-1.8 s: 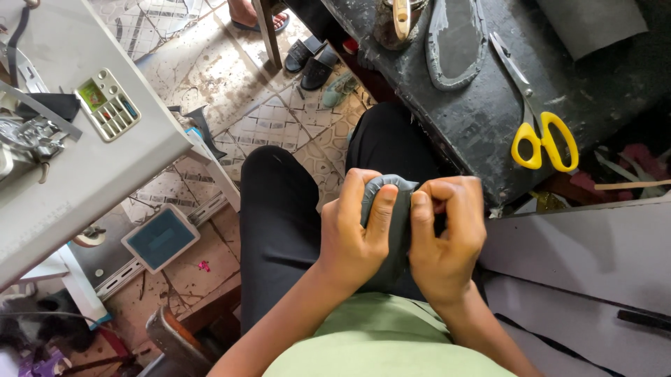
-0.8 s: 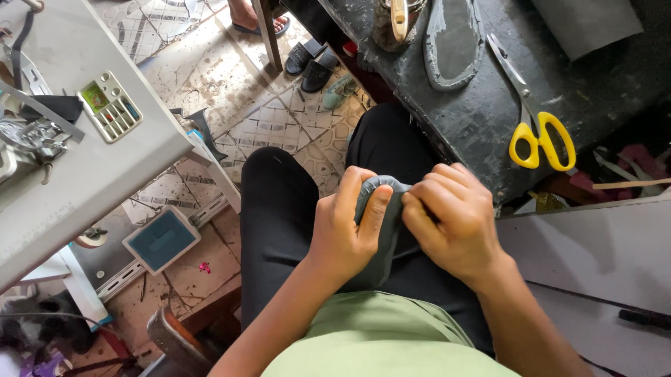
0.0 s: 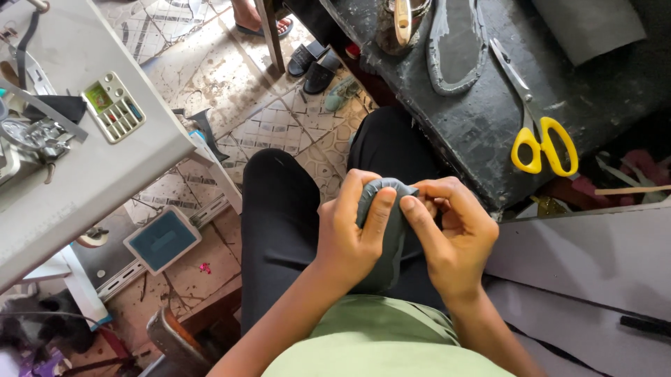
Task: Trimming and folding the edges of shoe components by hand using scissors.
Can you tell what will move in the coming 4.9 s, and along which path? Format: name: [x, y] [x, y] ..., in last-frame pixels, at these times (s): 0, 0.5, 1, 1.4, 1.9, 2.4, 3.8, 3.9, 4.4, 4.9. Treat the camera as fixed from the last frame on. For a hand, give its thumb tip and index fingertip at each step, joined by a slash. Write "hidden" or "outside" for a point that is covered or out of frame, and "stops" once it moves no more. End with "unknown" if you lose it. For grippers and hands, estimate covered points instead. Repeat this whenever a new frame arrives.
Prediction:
left hand: [391, 189]/[381, 187] [389, 190]/[390, 179] [396, 195]/[395, 186] [389, 192]/[389, 186] [394, 194]/[391, 186] [395, 194]/[390, 187] [400, 195]/[396, 189] [399, 195]/[396, 191] [398, 194]/[395, 188] [390, 186]/[389, 185]
right hand: [408, 202]/[413, 193] [413, 199]/[414, 179] [414, 194]/[418, 196] [418, 210]/[407, 190] [409, 204]/[417, 195] [405, 202]/[417, 199] [419, 215]/[435, 185] [410, 215]/[423, 196] [415, 212]/[414, 194] [471, 201]/[468, 190]

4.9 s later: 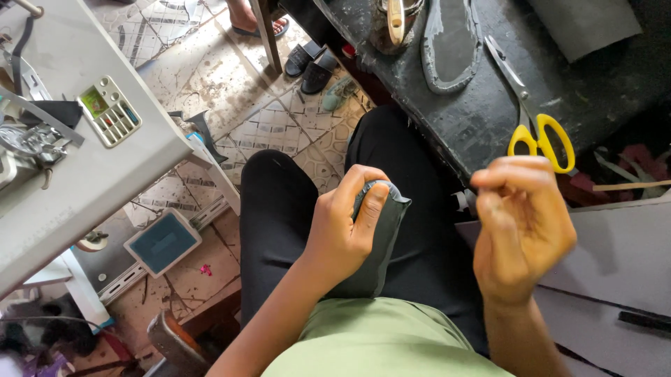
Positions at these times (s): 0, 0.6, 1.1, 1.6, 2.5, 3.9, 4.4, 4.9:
dark grey insole with folded edging: [383, 239] [382, 244] [374, 241] [369, 238] [368, 243] [367, 237] stops
left hand: [385, 187]/[385, 185] [388, 204]/[400, 189] [383, 201]/[383, 182] [369, 195]/[379, 182] [375, 208]/[377, 188] [376, 207]/[376, 185] [377, 196]/[379, 173] [363, 182]/[370, 164]
right hand: [467, 201]/[463, 189] [407, 202]/[412, 200] [405, 203]/[402, 200] [398, 206]/[395, 205] [393, 207]/[394, 199] [381, 213]/[392, 204] [387, 207]/[389, 196] [368, 241]/[373, 219]

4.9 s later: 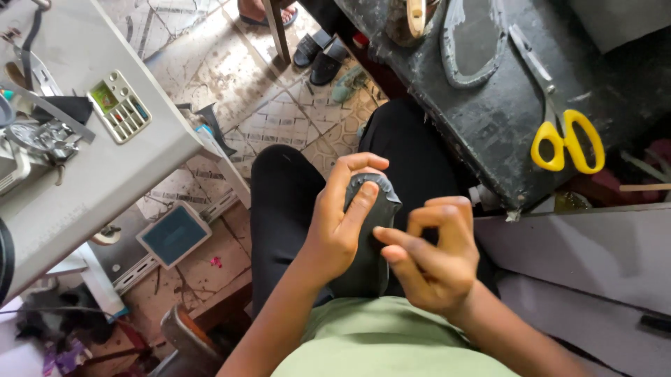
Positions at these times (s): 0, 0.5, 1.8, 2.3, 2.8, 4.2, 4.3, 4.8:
dark grey insole with folded edging: [372, 237] [377, 240] [385, 249] [384, 245] [378, 242] [386, 235] [384, 234] [372, 235]
left hand: [372, 183]/[380, 164] [379, 189]/[386, 176] [386, 202]/[391, 191] [383, 197]/[388, 187] [376, 195]/[383, 184] [377, 185]/[379, 170] [374, 182]/[375, 166] [377, 178]/[382, 162]
right hand: [376, 246]/[383, 223] [398, 212]/[402, 204] [400, 203]/[411, 206] [396, 221]/[405, 203] [399, 219]/[404, 209] [399, 211]/[402, 198] [400, 221]/[397, 196] [443, 183]/[412, 198]

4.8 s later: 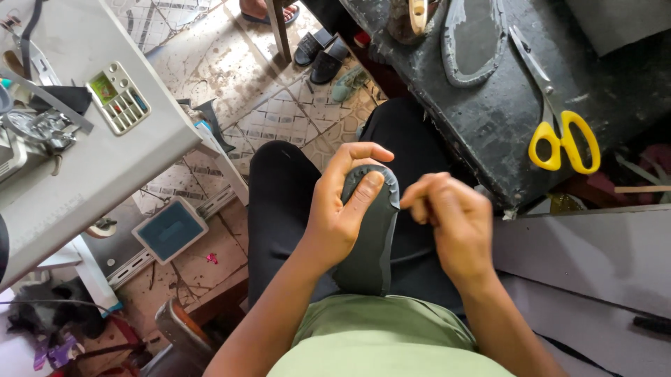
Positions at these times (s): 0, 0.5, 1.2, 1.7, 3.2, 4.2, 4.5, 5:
dark grey insole with folded edging: [373, 230] [374, 230] [391, 212] [385, 226] [390, 227] [387, 230] [393, 198] [387, 231]
left hand: [379, 175]/[384, 159] [382, 172]/[394, 168] [394, 176]/[403, 171] [380, 166]/[390, 157] [385, 175]/[389, 167] [379, 178]/[383, 171] [385, 182]/[389, 174] [379, 179]/[382, 171]
right hand: [443, 181]/[413, 196] [407, 197]/[378, 196] [393, 209]/[387, 204] [395, 202]/[409, 194] [402, 202]/[410, 191] [393, 203]/[401, 193] [399, 193]/[407, 196] [392, 205]/[402, 193]

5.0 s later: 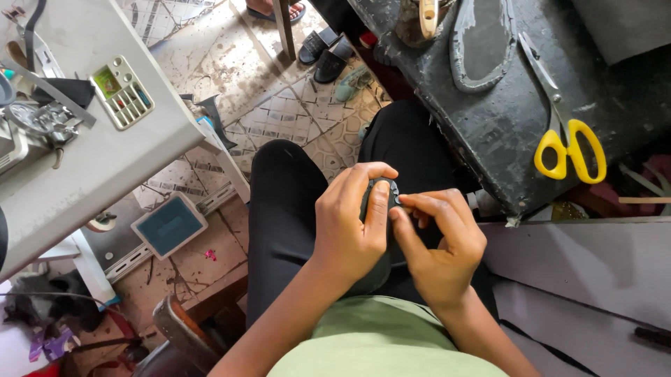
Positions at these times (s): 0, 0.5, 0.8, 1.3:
dark grey insole with folded edging: [390, 235] [395, 214] [386, 192] [377, 232]
left hand: [383, 182]/[387, 175] [387, 187]/[393, 183] [376, 176]/[383, 172] [376, 168]/[385, 166]
right hand: [395, 209]/[407, 196] [405, 206]/[412, 208] [382, 219]/[388, 206] [416, 197]/[404, 202]

